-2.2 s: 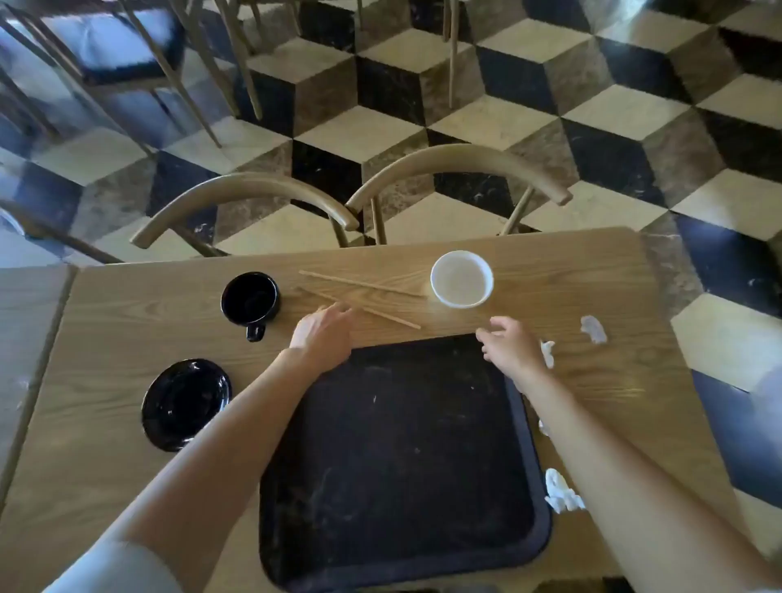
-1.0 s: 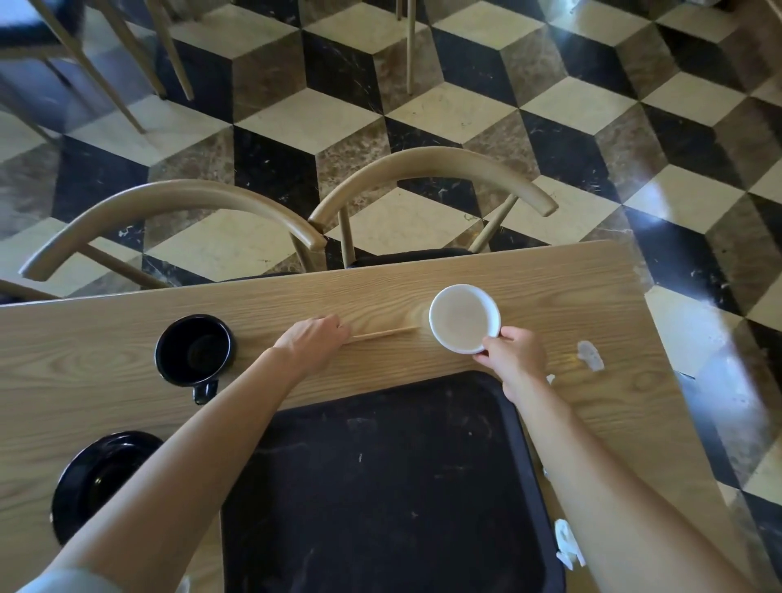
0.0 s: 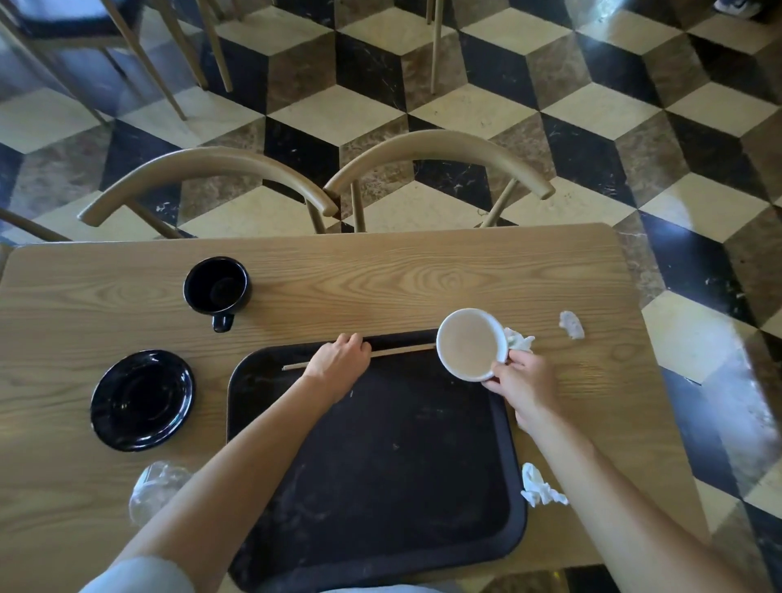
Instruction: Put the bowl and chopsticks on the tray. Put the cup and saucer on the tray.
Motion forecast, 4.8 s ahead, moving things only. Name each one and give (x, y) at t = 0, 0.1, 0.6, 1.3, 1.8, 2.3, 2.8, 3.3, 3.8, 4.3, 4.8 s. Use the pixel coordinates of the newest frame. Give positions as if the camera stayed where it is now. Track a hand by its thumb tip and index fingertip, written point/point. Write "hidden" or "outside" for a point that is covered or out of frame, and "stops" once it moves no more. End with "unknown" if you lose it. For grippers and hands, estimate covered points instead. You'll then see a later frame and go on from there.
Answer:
white bowl: (472, 345) (467, 351) (458, 361) (475, 352) (461, 354) stops
left hand: (340, 368)/(355, 352) (339, 382)/(352, 359) (342, 384)/(357, 374) (352, 384)/(373, 377) (331, 384)/(354, 367) (336, 374)/(360, 361) (344, 377)/(360, 362) (292, 404)/(290, 388) (102, 473)/(104, 467) (111, 440)/(112, 430) (106, 431)/(106, 423)
right hand: (498, 371)/(497, 375) (494, 375)/(495, 381) (484, 386)/(478, 387) (496, 378)/(493, 369) (485, 381)/(491, 391) (478, 373)/(478, 367) (483, 370)/(480, 367) (455, 351)/(448, 346) (265, 365)/(258, 368) (206, 324)/(213, 329) (212, 317)/(217, 320)

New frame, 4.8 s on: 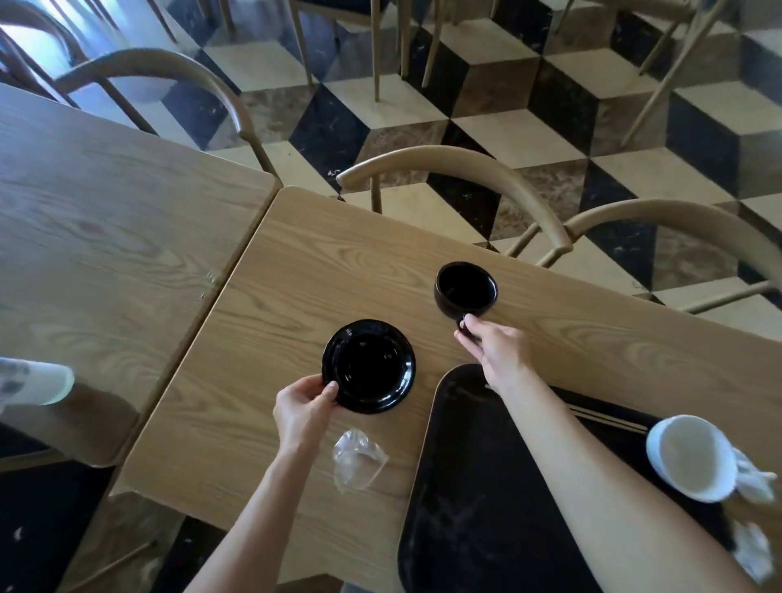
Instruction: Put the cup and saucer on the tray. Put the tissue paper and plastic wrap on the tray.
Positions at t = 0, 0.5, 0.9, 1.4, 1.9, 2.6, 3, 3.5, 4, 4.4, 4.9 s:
black cup: (466, 291) (545, 355) (574, 421) (523, 435) (499, 425) (493, 424) stops
black saucer: (369, 366) (456, 420) (477, 433) (459, 419) (457, 421) (456, 419) (466, 422) stops
clear plastic wrap: (358, 460) (358, 460) (358, 460) (358, 460) (358, 460) (358, 460) (358, 460) (359, 470) (437, 516) (598, 546) (597, 536)
crumpled white tissue: outside outside outside outside outside outside outside outside outside outside (777, 586)
crumpled white tissue: (751, 550) (751, 550) (751, 550) (751, 550) (751, 550) (751, 550) (751, 550) (751, 550) (751, 550) (751, 550) (766, 577)
left hand: (335, 385)/(337, 379) (421, 441)/(421, 434) (456, 461)/(444, 453) (461, 465)/(457, 472) (455, 465)/(444, 457) (458, 465)/(448, 458) (451, 476)/(455, 470) (360, 507)/(374, 471) (444, 540)/(459, 520) (615, 574)/(622, 553) (624, 567)/(623, 539)
right hand: (462, 321)/(461, 325) (547, 398)/(539, 399) (579, 472)/(568, 466) (522, 482)/(521, 489) (488, 466)/(485, 472) (483, 467)/(480, 481) (487, 469)/(485, 481) (564, 519)/(563, 522) outside outside (770, 592)/(766, 564)

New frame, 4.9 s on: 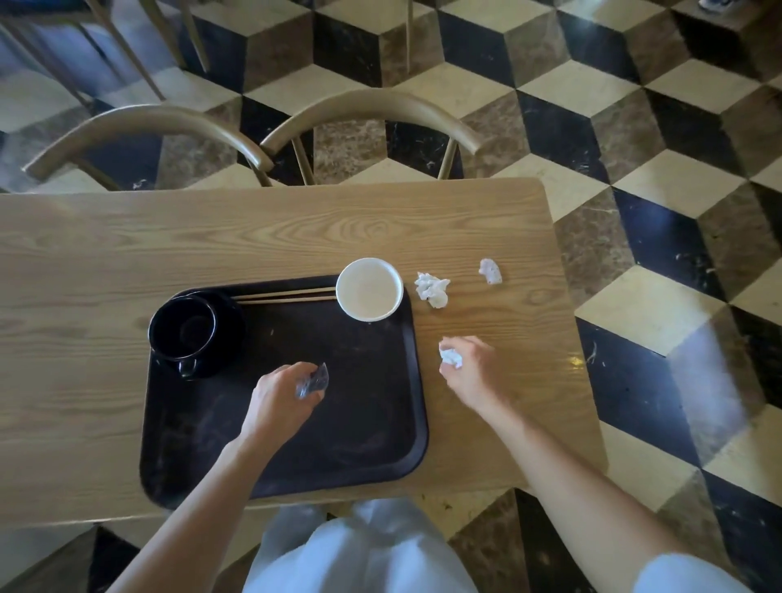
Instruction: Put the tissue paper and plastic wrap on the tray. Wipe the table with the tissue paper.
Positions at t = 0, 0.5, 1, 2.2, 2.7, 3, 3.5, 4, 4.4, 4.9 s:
clear plastic wrap: (312, 383) (302, 379) (254, 385) (198, 424) stops
crumpled white tissue: (453, 358) hidden hidden (388, 392) (402, 387) (402, 387) (398, 383) (467, 338) (517, 309) (525, 278)
crumpled white tissue: (448, 356) hidden hidden (378, 390) (384, 394) stops
crumpled white tissue: (431, 290) (430, 287) (428, 312) (376, 382) stops
left hand: (318, 393)/(318, 374) (308, 390)/(308, 371) (259, 397)/(258, 375) (180, 430)/(177, 400) (214, 427)/(202, 392) (267, 441)/(266, 402) (321, 421)/(322, 381) (363, 332)/(364, 305) (437, 273)/(447, 254) (475, 245)/(483, 220)
right hand: (447, 365)/(443, 346) (431, 307)/(426, 284) (428, 324)/(421, 305) (376, 407)/(373, 381) (366, 415)/(384, 361) (389, 425)/(423, 381) (392, 389)/(394, 387) (470, 343)/(473, 324) (529, 294)/(526, 291) (528, 276)/(530, 267)

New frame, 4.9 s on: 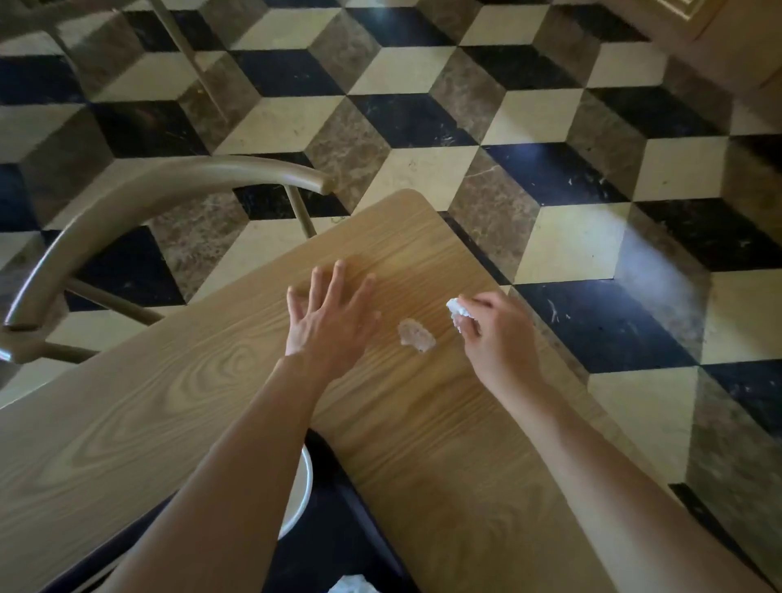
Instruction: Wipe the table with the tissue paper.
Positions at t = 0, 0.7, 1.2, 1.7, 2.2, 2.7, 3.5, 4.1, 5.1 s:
crumpled white tissue: (458, 311) (455, 323) (434, 324) (417, 412) (412, 434) (429, 412) (385, 577) (361, 575) (351, 557)
left hand: (377, 314)/(371, 274) (366, 304)/(367, 268) (364, 303)/(364, 268) (363, 303)/(364, 268) (364, 304)/(364, 270) (363, 344)/(367, 313) outside outside outside
right hand: (463, 319)/(459, 306) (462, 330)/(453, 308) (444, 329)/(432, 311) (428, 405)/(412, 401) (419, 429)/(408, 428) (443, 421)/(428, 407) outside outside/(335, 590) (373, 546)/(368, 514)

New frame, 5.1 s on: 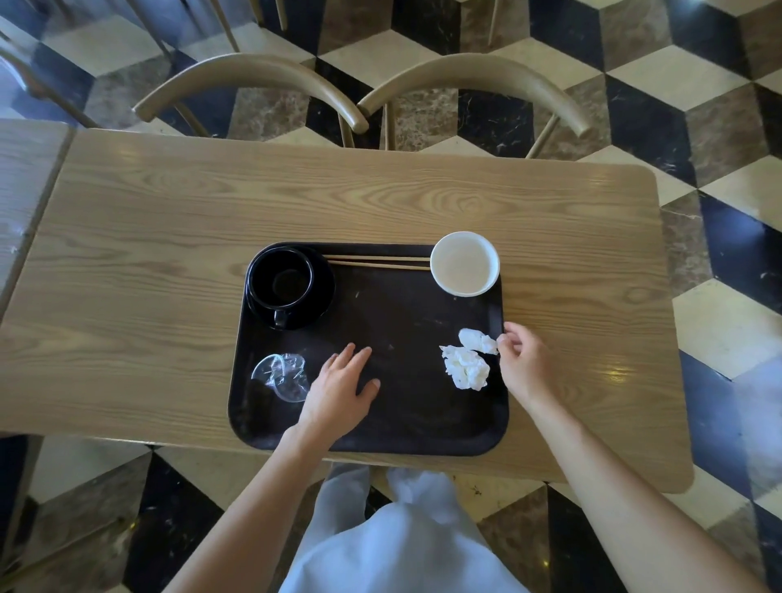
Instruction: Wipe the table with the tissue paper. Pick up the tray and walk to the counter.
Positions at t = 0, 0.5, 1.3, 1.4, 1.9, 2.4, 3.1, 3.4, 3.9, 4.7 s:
white bowl: (464, 264) (464, 264) (464, 263) (464, 263) (464, 255) (482, 239) (633, 343) (765, 546) outside outside
pair of wooden chopsticks: (369, 262) (369, 262) (372, 263) (372, 262) (370, 257) (379, 235) (489, 252) (590, 364) outside outside
black cup: (280, 279) (280, 279) (282, 279) (282, 278) (281, 271) (282, 246) (362, 193) (453, 252) (628, 548) outside
black saucer: (307, 300) (307, 300) (309, 301) (309, 300) (308, 293) (311, 272) (373, 247) (451, 315) outside outside
clear plastic wrap: (281, 375) (281, 375) (285, 379) (285, 379) (284, 372) (280, 354) (282, 320) (326, 370) (403, 551) outside
crumpled white tissue: (478, 341) (478, 341) (473, 339) (473, 337) (473, 331) (487, 321) (565, 447) outside outside outside
crumpled white tissue: (469, 373) (469, 373) (472, 372) (472, 370) (472, 363) (485, 356) (530, 490) outside outside outside
crumpled white tissue: (457, 362) (457, 362) (460, 362) (459, 360) (459, 354) (470, 345) (520, 458) outside outside outside
black serving tray: (370, 345) (370, 345) (373, 345) (373, 345) (373, 341) (378, 327) (408, 369) (452, 468) outside outside
left hand: (376, 379)/(367, 344) (224, 349)/(220, 338) (245, 334)/(239, 343) (247, 333)/(241, 343) (247, 324)/(245, 339) (244, 301)/(239, 318) (277, 235)/(268, 246) (344, 267)/(328, 276) (463, 446)/(435, 436) outside
right hand: (504, 338)/(503, 327) (500, 340)/(504, 334) (496, 333)/(509, 332) (494, 330)/(507, 330) (495, 324)/(507, 323) (510, 314)/(519, 318) (605, 471)/(605, 475) outside outside outside

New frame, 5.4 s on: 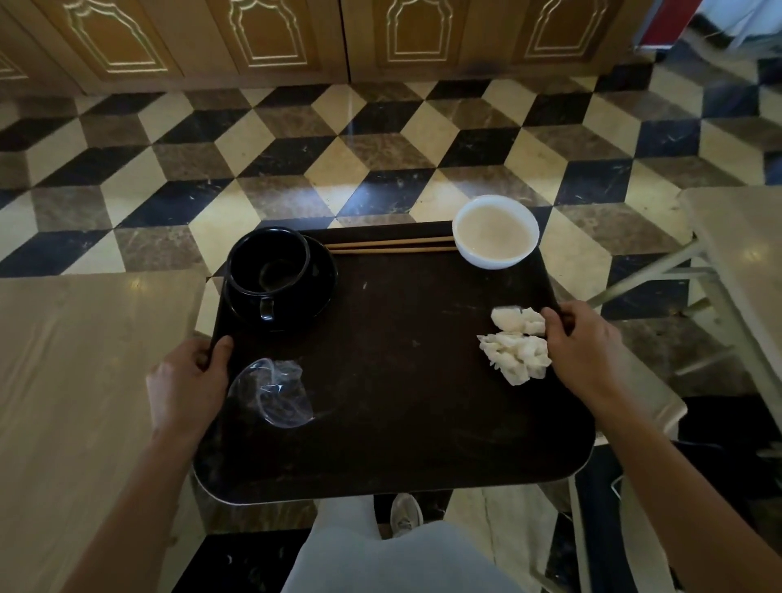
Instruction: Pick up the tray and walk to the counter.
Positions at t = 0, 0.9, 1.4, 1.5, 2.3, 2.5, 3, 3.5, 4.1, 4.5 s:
white bowl: (495, 232) (381, 116) (369, 75) (371, 67) (352, 13) outside outside outside outside outside
pair of wooden chopsticks: (380, 246) (295, 130) (292, 98) (294, 91) (289, 36) (268, 21) outside outside outside outside
black cup: (268, 263) (202, 137) (211, 109) (216, 103) (222, 46) (203, 31) outside outside outside outside
black saucer: (303, 291) (230, 164) (239, 132) (243, 124) (247, 65) (228, 49) (186, 12) outside outside outside
clear plastic wrap: (272, 391) (201, 237) (220, 197) (228, 188) (241, 115) (222, 96) (177, 53) (190, 32) (199, 2) outside
crumpled white tissue: (518, 320) (396, 186) (388, 137) (390, 125) (375, 59) (348, 42) (298, 8) outside outside outside
crumpled white tissue: (522, 362) (396, 216) (392, 162) (395, 150) (380, 78) (354, 60) (302, 24) outside outside outside
crumpled white tissue: (501, 350) (382, 210) (379, 159) (382, 148) (369, 77) (344, 60) (293, 24) (294, 0) outside outside
black serving tray: (392, 356) (303, 218) (308, 175) (313, 165) (310, 99) (288, 80) (241, 42) (248, 19) outside outside
left hand: (224, 336)/(220, 352) (165, 197)/(165, 215) (183, 167)/(182, 185) (190, 159)/(189, 177) (203, 97)/(204, 113) (186, 78)/(186, 94) (145, 36)/(147, 50) (159, 17)/(161, 30) outside/(169, 2) outside
right hand: (550, 309)/(554, 308) (430, 186)/(438, 191) (418, 138)/(423, 144) (419, 126)/(423, 134) (395, 61)/(397, 71) (370, 46)/(373, 55) (322, 15)/(326, 23) outside outside outside

